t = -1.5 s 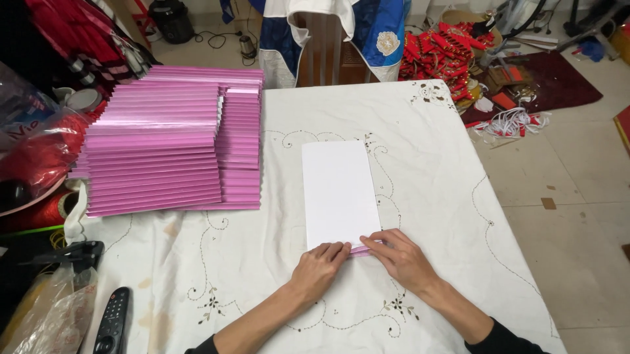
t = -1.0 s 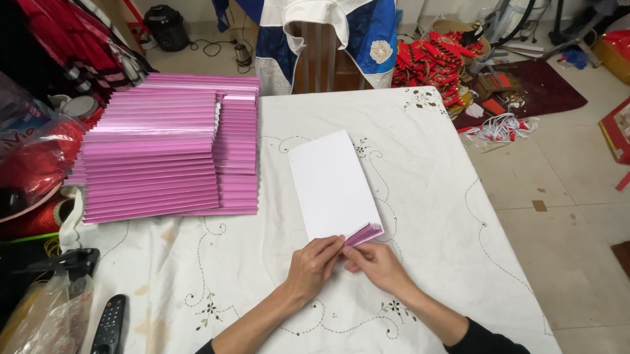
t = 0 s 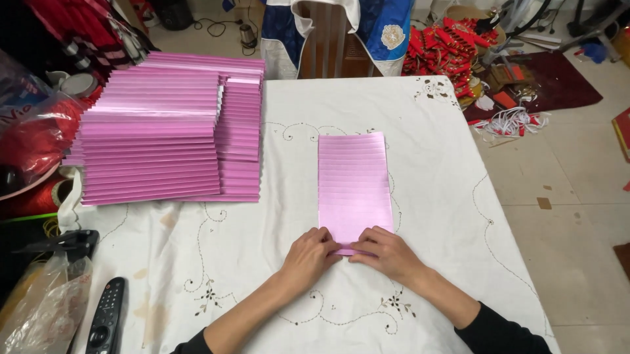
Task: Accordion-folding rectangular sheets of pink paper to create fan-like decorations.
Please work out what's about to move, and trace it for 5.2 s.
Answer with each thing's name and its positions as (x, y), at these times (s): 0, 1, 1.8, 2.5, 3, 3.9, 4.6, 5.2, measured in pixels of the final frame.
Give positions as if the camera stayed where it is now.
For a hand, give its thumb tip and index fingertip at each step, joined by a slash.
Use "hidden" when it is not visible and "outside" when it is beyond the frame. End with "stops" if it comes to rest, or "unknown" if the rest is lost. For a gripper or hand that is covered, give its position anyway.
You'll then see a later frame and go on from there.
pink paper sheet with white back: (354, 192) (356, 190) (346, 187) (340, 196) (339, 186) (343, 195) (358, 188) (363, 194)
left hand: (339, 255)/(338, 251) (340, 250)/(346, 238) (345, 225)/(337, 207) (354, 231)/(345, 209) (354, 223)/(346, 206) (359, 229)/(347, 214) (356, 218)/(349, 207) (365, 231)/(356, 216)
right hand: (350, 259)/(350, 248) (383, 244)/(376, 246) (363, 226)/(361, 202) (365, 233)/(360, 212) (376, 224)/(368, 210) (377, 228)/(373, 215) (383, 222)/(381, 204) (388, 226)/(383, 210)

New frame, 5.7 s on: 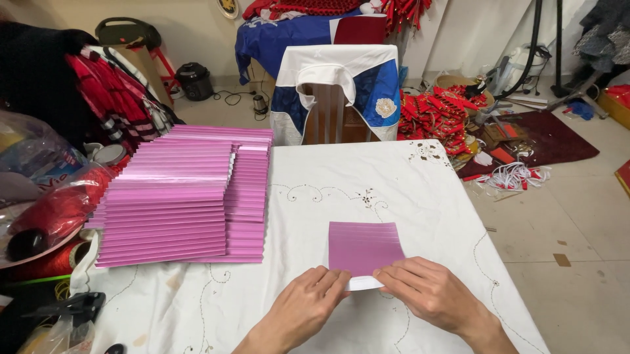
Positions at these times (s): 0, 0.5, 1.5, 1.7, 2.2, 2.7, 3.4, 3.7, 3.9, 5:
pink paper sheet with white back: (365, 255) (368, 261) (348, 274) (342, 278) (349, 267) (353, 256) (351, 253) (345, 250) (333, 255) (344, 258)
left hand: (348, 290)/(346, 278) (352, 299)/(356, 280) (352, 317)/(320, 311) (344, 309)/(315, 314) (359, 289)/(325, 296) (371, 236)/(348, 261) (356, 232)/(348, 251) (353, 227)/(339, 259) (356, 234)/(345, 256) (351, 285)/(335, 294)
right hand: (382, 285)/(378, 275) (387, 288)/(384, 276) (346, 306)/(349, 314) (341, 307)/(355, 328) (350, 303)/(352, 313) (372, 250)/(374, 257) (359, 227)/(379, 257) (362, 236)/(374, 258) (366, 228)/(372, 257) (348, 266)/(373, 271)

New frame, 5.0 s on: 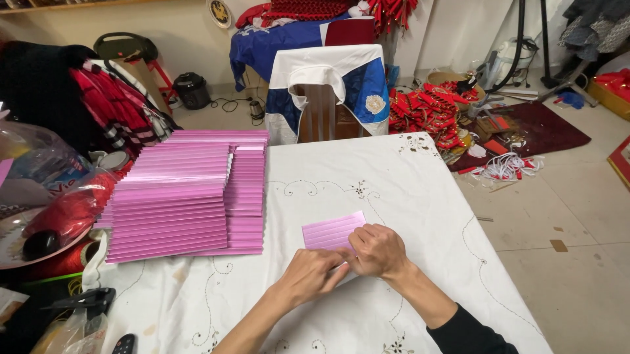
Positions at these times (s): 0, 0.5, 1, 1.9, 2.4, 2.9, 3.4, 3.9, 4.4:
pink paper sheet with white back: (336, 241) (337, 243) (334, 220) (345, 224) (341, 239) stops
left hand: (344, 265)/(329, 275) (344, 274)/(316, 283) (342, 249)/(318, 259) (355, 287)/(359, 284) (334, 295)/(326, 294) (334, 290)/(331, 291) (322, 289)/(331, 281) (327, 287)/(332, 279) (328, 292)/(332, 286)
right hand: (339, 247)/(363, 251) (352, 242)/(364, 255) (344, 238)/(362, 241) (372, 251)/(379, 243) (353, 290)/(358, 284) (361, 287)/(352, 282) (360, 285)/(356, 277) (380, 280)/(357, 277) (375, 279)/(362, 281)

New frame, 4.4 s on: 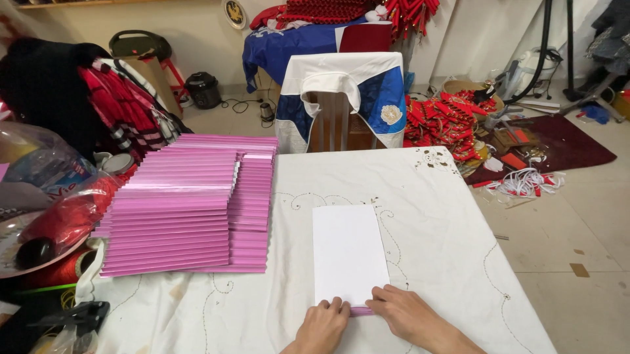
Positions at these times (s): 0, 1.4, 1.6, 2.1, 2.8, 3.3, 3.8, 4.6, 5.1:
pink paper sheet with white back: (349, 259) (352, 262) (353, 262) (361, 247) (355, 243) (348, 256) (367, 271) (364, 265) (363, 264)
left hand: (336, 318)/(341, 311) (348, 316)/(358, 296) (342, 312)/(357, 298) (348, 303)/(350, 284) (361, 326)/(369, 312) (367, 332)/(378, 318) (345, 323)/(348, 315) (352, 328)/(345, 324) (348, 319)/(351, 318)
right hand: (389, 309)/(374, 311) (379, 309)/(365, 300) (379, 311)/(365, 300) (369, 316)/(368, 308) (364, 332)/(374, 317) (386, 317)/(392, 307) (371, 324)/(376, 328) (386, 331)/(385, 327) (386, 323)/(377, 321)

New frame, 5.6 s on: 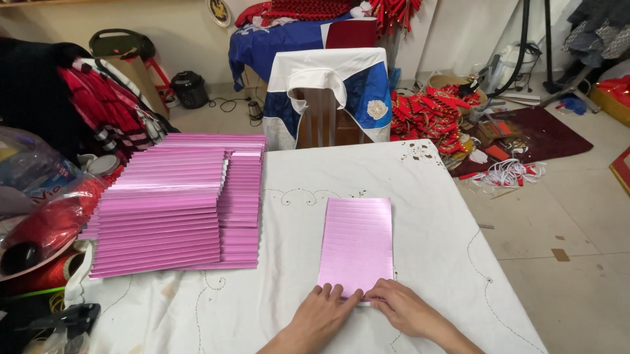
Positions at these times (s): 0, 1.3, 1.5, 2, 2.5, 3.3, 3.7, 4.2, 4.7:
pink paper sheet with white back: (356, 248) (333, 272) (334, 272) (336, 275) (338, 273) (346, 264) (350, 267) (333, 275) (323, 272)
left hand: (342, 305)/(357, 291) (341, 308)/(322, 294) (340, 310)/(321, 296) (342, 312)/(328, 293) (345, 310)/(336, 288) (338, 297)/(332, 281) (339, 297)/(333, 274) (346, 301)/(342, 287) (350, 303)/(346, 285)
right hand: (372, 301)/(364, 301) (349, 311)/(349, 281) (348, 309)/(348, 282) (351, 306)/(350, 286) (353, 306)/(351, 289) (374, 293)/(374, 273) (371, 297)/(370, 282) (368, 305)/(353, 289) (363, 307)/(354, 291)

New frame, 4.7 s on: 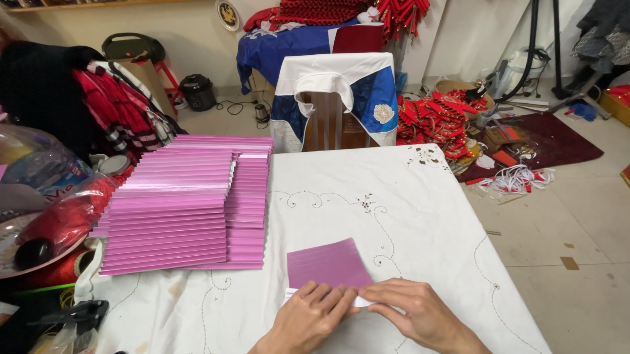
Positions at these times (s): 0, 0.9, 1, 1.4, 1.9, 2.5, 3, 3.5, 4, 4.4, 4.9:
pink paper sheet with white back: (329, 272) (361, 271) (357, 272) (358, 278) (349, 279) (350, 281) (352, 288) (354, 297) (352, 297) (354, 296) (352, 291)
left hand: (356, 305)/(352, 286) (359, 307)/(345, 290) (359, 307)/(346, 288) (366, 312)/(356, 295) (362, 312)/(357, 295) (357, 312)/(361, 288) (357, 311)/(360, 296) (357, 313)/(354, 293) stops
right hand: (369, 308)/(360, 293) (379, 306)/(373, 290) (379, 304)/(371, 289) (380, 307)/(365, 293) (366, 309)/(361, 295) (368, 307)/(366, 290) (368, 305)/(364, 297) (376, 298)/(373, 288) (374, 298)/(367, 278) (367, 304)/(365, 287) (366, 304)/(367, 293)

